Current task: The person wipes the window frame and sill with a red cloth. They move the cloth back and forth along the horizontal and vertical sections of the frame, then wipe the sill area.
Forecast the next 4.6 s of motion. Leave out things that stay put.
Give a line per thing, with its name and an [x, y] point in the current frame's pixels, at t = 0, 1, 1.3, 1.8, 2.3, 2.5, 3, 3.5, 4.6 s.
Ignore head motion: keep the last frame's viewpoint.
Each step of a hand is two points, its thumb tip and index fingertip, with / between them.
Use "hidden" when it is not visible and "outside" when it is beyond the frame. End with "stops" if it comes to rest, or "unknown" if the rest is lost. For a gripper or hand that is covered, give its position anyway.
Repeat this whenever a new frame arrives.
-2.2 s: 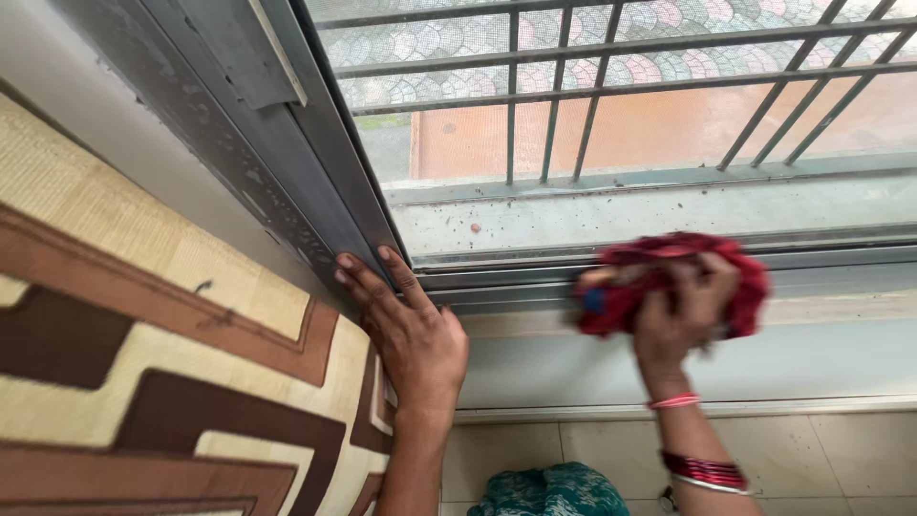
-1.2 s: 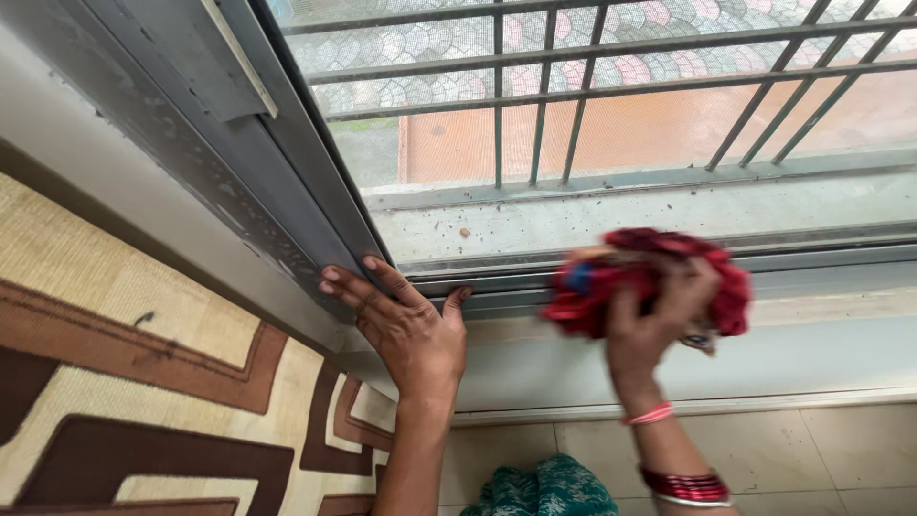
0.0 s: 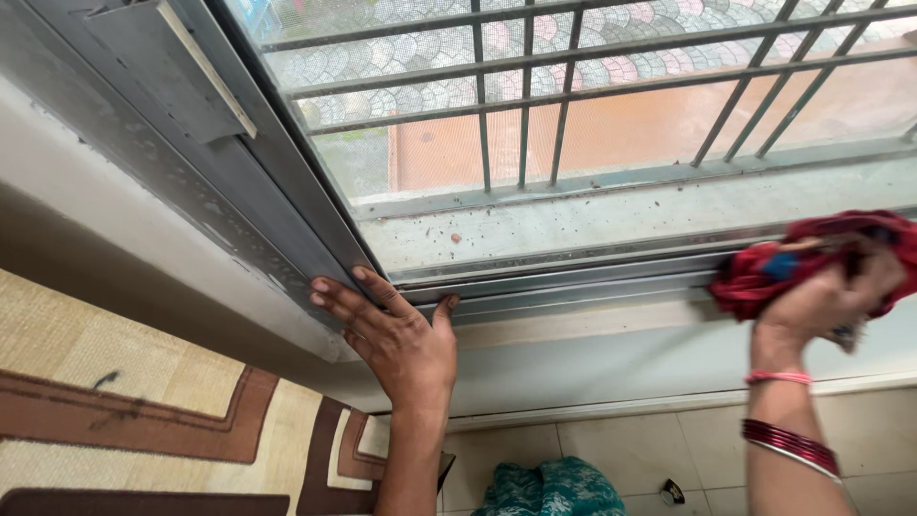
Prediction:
red cloth: [817, 265] [739, 284] [838, 276] [774, 286] [865, 280] [793, 289] [850, 275] [683, 277] [678, 286]
left hand: [456, 296]/[352, 268] [455, 298]/[352, 272] [456, 303]/[355, 272] [455, 299]/[353, 272] [456, 298]/[353, 275] [457, 298]/[353, 273] [455, 296]/[352, 272] [456, 300]/[356, 272] [408, 325]/[358, 273]
right hand: [839, 246]/[841, 238] [708, 264]/[775, 258] [806, 252]/[882, 240] [736, 262]/[804, 253] [845, 250]/[908, 246] [769, 254]/[831, 257] [821, 255]/[881, 239] [659, 278]/[679, 257] [623, 293]/[633, 283]

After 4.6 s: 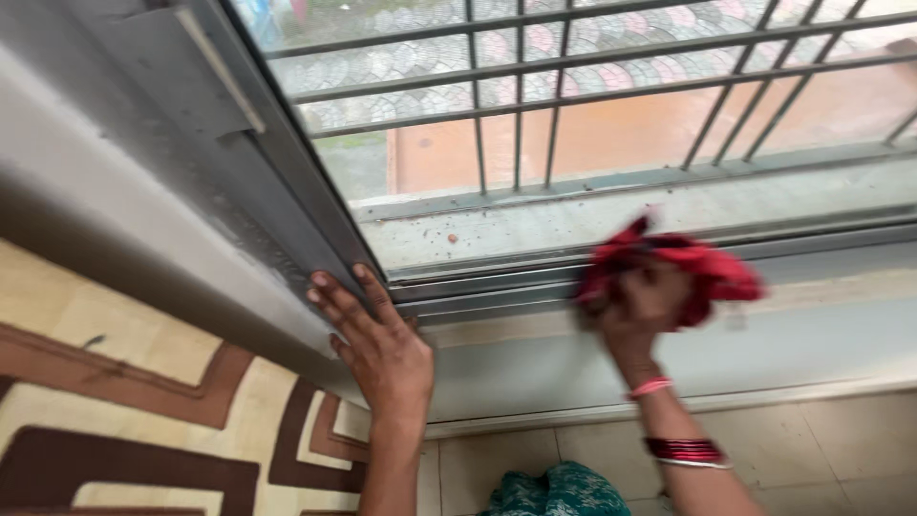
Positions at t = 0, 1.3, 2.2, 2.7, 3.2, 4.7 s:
red cloth: [662, 277] [569, 244] [537, 258] [688, 241] [445, 247] [438, 257]
left hand: [402, 317]/[353, 265] [378, 262]/[350, 232] [386, 268]/[353, 236] [386, 265]/[357, 234] [396, 260]/[355, 230] [404, 265]/[355, 229]
right hand: [610, 285]/[619, 275] [511, 251]/[538, 233] [496, 273]/[482, 261] [648, 246]/[674, 235] [429, 289]/[404, 260] [413, 282]/[387, 245]

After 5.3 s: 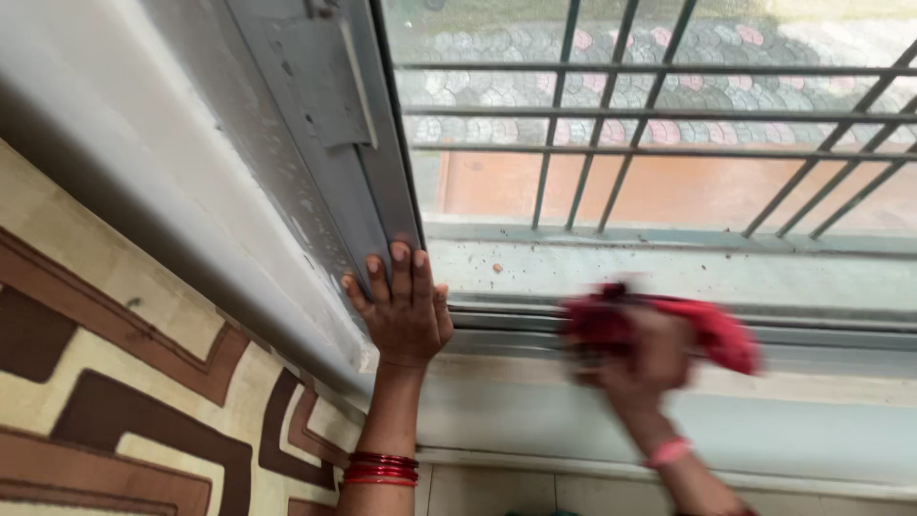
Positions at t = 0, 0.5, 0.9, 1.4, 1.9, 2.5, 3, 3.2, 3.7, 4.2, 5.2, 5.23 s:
red cloth: [656, 333] [692, 344] [512, 337] [706, 342] [693, 345] [521, 335] [673, 350] [509, 345] [636, 368] [571, 367] [671, 373] [682, 374]
right hand: [603, 333]/[618, 307] [655, 365]/[647, 325] [476, 357]/[468, 320] [667, 342]/[665, 310] [649, 351]/[650, 320] [496, 358]/[475, 324] [633, 350]/[621, 327] [479, 368]/[461, 330] [615, 392]/[600, 386] [566, 405]/[535, 372] [638, 410]/[603, 375] [643, 407]/[610, 378]

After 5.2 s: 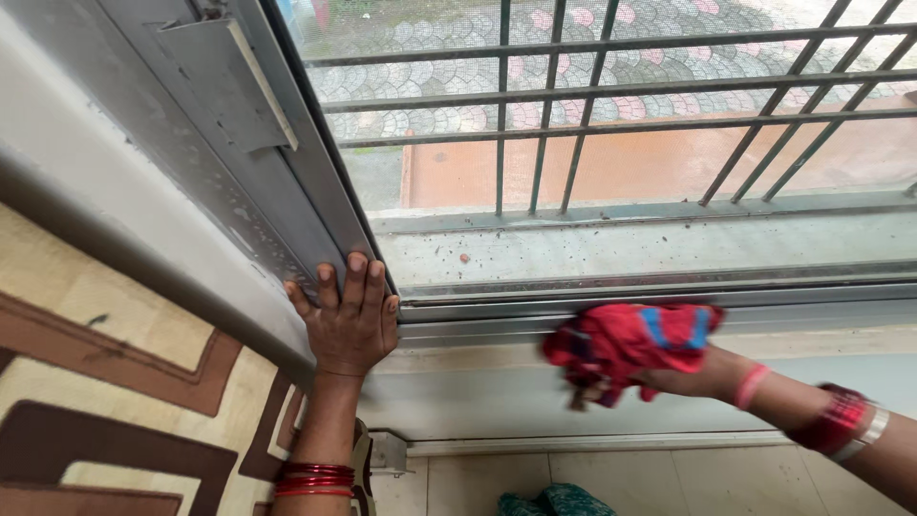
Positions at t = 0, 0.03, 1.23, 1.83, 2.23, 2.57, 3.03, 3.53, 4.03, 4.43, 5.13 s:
red cloth: [630, 345] [640, 345] [508, 357] [659, 357] [479, 346] [658, 336] [521, 397] [660, 285] [568, 298] [620, 287] [568, 279]
right hand: [600, 384]/[567, 354] [606, 382]/[575, 357] [499, 390]/[493, 375] [627, 375]/[602, 345] [461, 364]/[452, 331] [643, 328]/[655, 294] [551, 367]/[532, 321] [660, 268]/[683, 205] [515, 329]/[503, 324] [567, 292]/[567, 278] [524, 299]/[494, 299]

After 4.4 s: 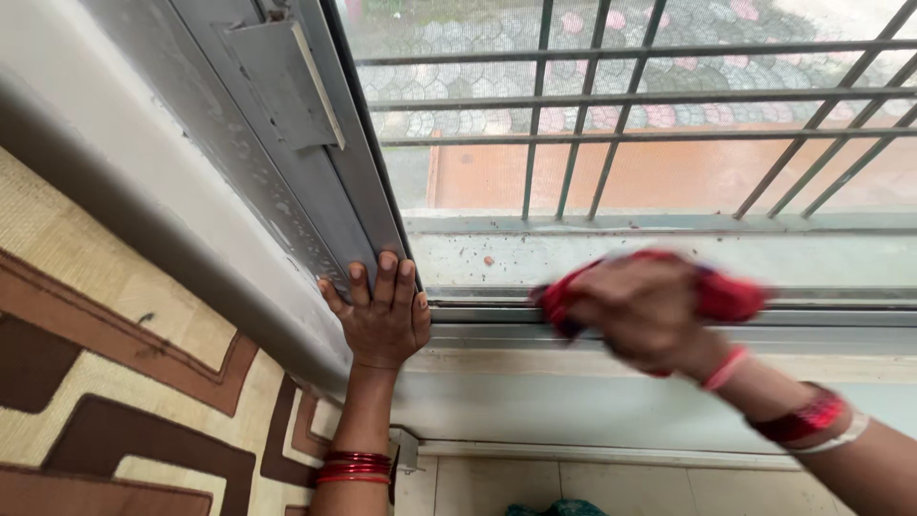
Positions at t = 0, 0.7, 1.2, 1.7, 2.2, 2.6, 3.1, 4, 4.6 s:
red cloth: [652, 298] [599, 288] [562, 288] [522, 278] [498, 278] [482, 251] [495, 357] [386, 261] [431, 266]
left hand: [418, 293]/[406, 262] [418, 291]/[407, 261] [419, 288]/[408, 257] [420, 291]/[408, 256] [383, 311]/[389, 283] [328, 296]/[321, 253] [412, 330]/[449, 306] [425, 294]/[388, 247] [465, 284]/[462, 250]
right hand: [596, 300]/[596, 286] [553, 305]/[523, 303] [506, 308]/[478, 302] [463, 298]/[439, 292] [427, 287]/[386, 267] [397, 258]/[355, 218] [456, 364]/[422, 319] [571, 308]/[577, 248] [571, 292]/[569, 221]

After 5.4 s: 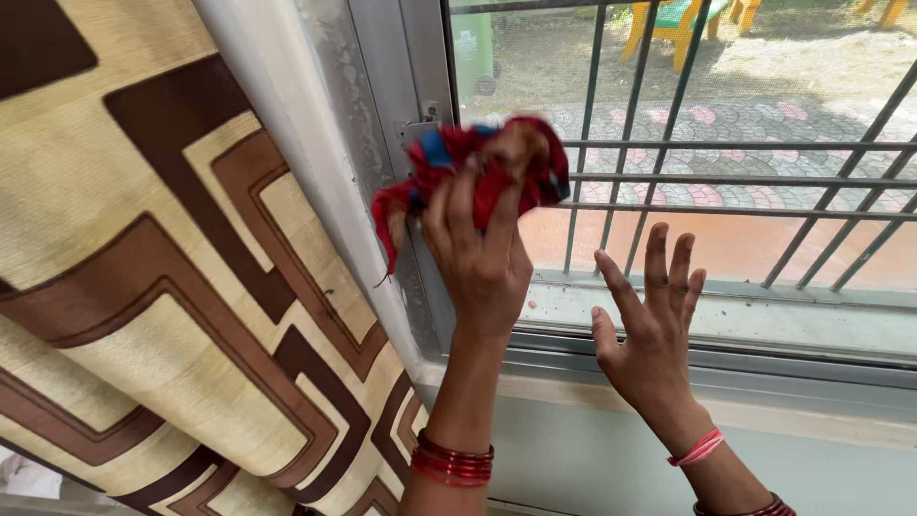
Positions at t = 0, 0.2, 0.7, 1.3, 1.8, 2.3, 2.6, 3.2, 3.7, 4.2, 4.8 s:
red cloth: [476, 175] [484, 323] [517, 279] [534, 335] [514, 258] [498, 209] [504, 327] [543, 345] [574, 339] [519, 332] [455, 359]
left hand: [503, 236]/[511, 204] [500, 336]/[511, 296] [535, 302]/[549, 277] [542, 346]/[564, 309] [518, 290]/[535, 249] [501, 271]/[507, 227] [504, 347]/[513, 308] [536, 367]/[542, 336] [575, 367]/[581, 327] [530, 353]/[516, 318] [469, 362]/[455, 318]
right hand: [600, 313]/[595, 256] [600, 310]/[594, 253] [621, 314]/[596, 259] [628, 309]/[594, 255] [621, 312]/[594, 258] [621, 310]/[592, 257] [624, 311]/[593, 258] [627, 306]/[592, 255] stops

